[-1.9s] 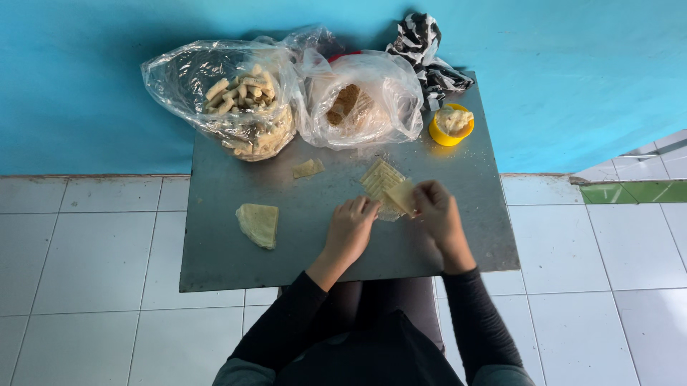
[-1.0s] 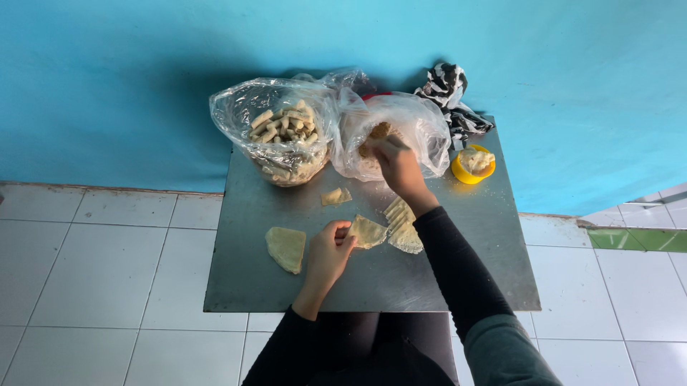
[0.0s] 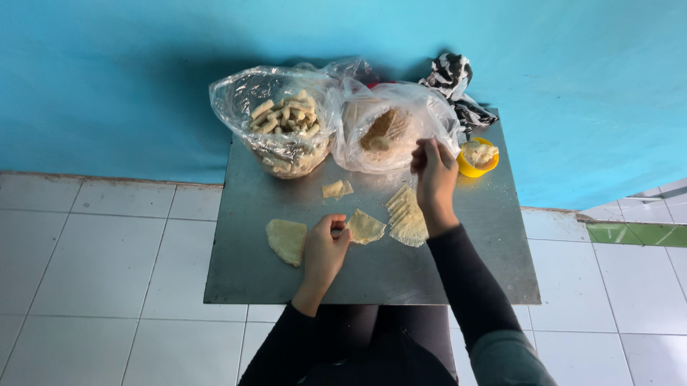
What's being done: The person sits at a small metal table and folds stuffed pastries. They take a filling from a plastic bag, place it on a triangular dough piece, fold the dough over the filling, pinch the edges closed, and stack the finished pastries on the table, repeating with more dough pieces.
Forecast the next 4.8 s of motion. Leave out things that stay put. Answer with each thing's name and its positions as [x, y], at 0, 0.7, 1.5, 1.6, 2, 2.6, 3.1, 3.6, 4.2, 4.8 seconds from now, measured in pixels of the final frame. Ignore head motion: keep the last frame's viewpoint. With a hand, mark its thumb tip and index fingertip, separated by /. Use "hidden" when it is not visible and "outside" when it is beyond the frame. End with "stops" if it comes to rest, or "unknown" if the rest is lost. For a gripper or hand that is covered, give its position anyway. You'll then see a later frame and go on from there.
triangular dough wrapper: [365, 227] [363, 224] [363, 225] [363, 225] [366, 227] [360, 222] [359, 221] [357, 223] [355, 216] [355, 211]
small clear plastic spoon: [404, 168] [374, 229] [379, 143] [380, 131] hidden hidden hidden hidden hidden hidden
left hand: [349, 230]/[343, 217] [343, 223]/[339, 214] [359, 238]/[345, 214] [356, 235]/[344, 215] [354, 228]/[351, 220] [357, 235]/[357, 229] [354, 231]/[354, 228] [355, 222]/[354, 218] [356, 211]/[351, 206] [353, 204]/[347, 204]
right hand: [431, 140]/[419, 143] [398, 228]/[390, 228] [427, 163]/[418, 157] [397, 148]/[397, 132] [386, 228]/[387, 221] [371, 229]/[369, 220] [365, 242]/[361, 229] [361, 218]/[364, 215] [355, 209]/[363, 203] [354, 204]/[363, 197]

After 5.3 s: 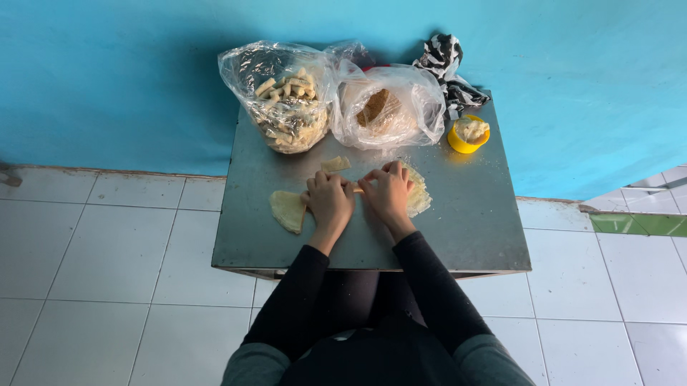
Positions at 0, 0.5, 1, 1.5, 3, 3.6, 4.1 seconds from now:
triangular dough wrapper: [357, 189] [355, 179] [284, 106] stops
triangular dough wrapper: hidden hidden hidden [402, 205] [365, 203] stops
small dough scrap: [335, 164] [335, 164] [335, 164] [335, 164] [360, 194] hidden hidden
left hand: [353, 182]/[346, 184] [364, 183]/[355, 174] [349, 141]/[339, 136] [379, 206]/[379, 196] [356, 199]/[352, 198] [357, 198]/[350, 200] [353, 205]/[346, 202]
right hand: [357, 179]/[363, 176] [392, 165]/[396, 162] [423, 207]/[423, 201] [412, 209]/[417, 208] [368, 199]/[370, 190] [394, 148]/[389, 134] [381, 118]/[380, 113]

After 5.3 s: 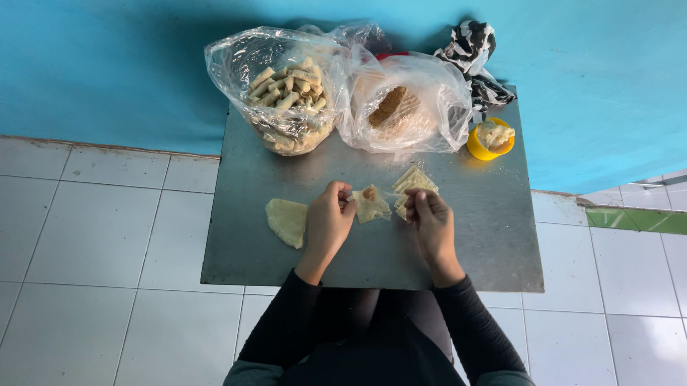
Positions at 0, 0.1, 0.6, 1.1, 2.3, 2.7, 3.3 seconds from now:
small clear plastic spoon: [388, 194] [385, 201] [381, 215] hidden hidden hidden hidden
left hand: [355, 200]/[348, 188] [354, 200]/[347, 188] [352, 199]/[347, 190] [358, 196]/[358, 191] stops
right hand: [420, 193]/[407, 192] [412, 200]/[400, 198] [403, 232]/[395, 222] [399, 136]/[406, 112] [382, 208]/[382, 194] [392, 207]/[393, 194] [383, 209]/[388, 205]

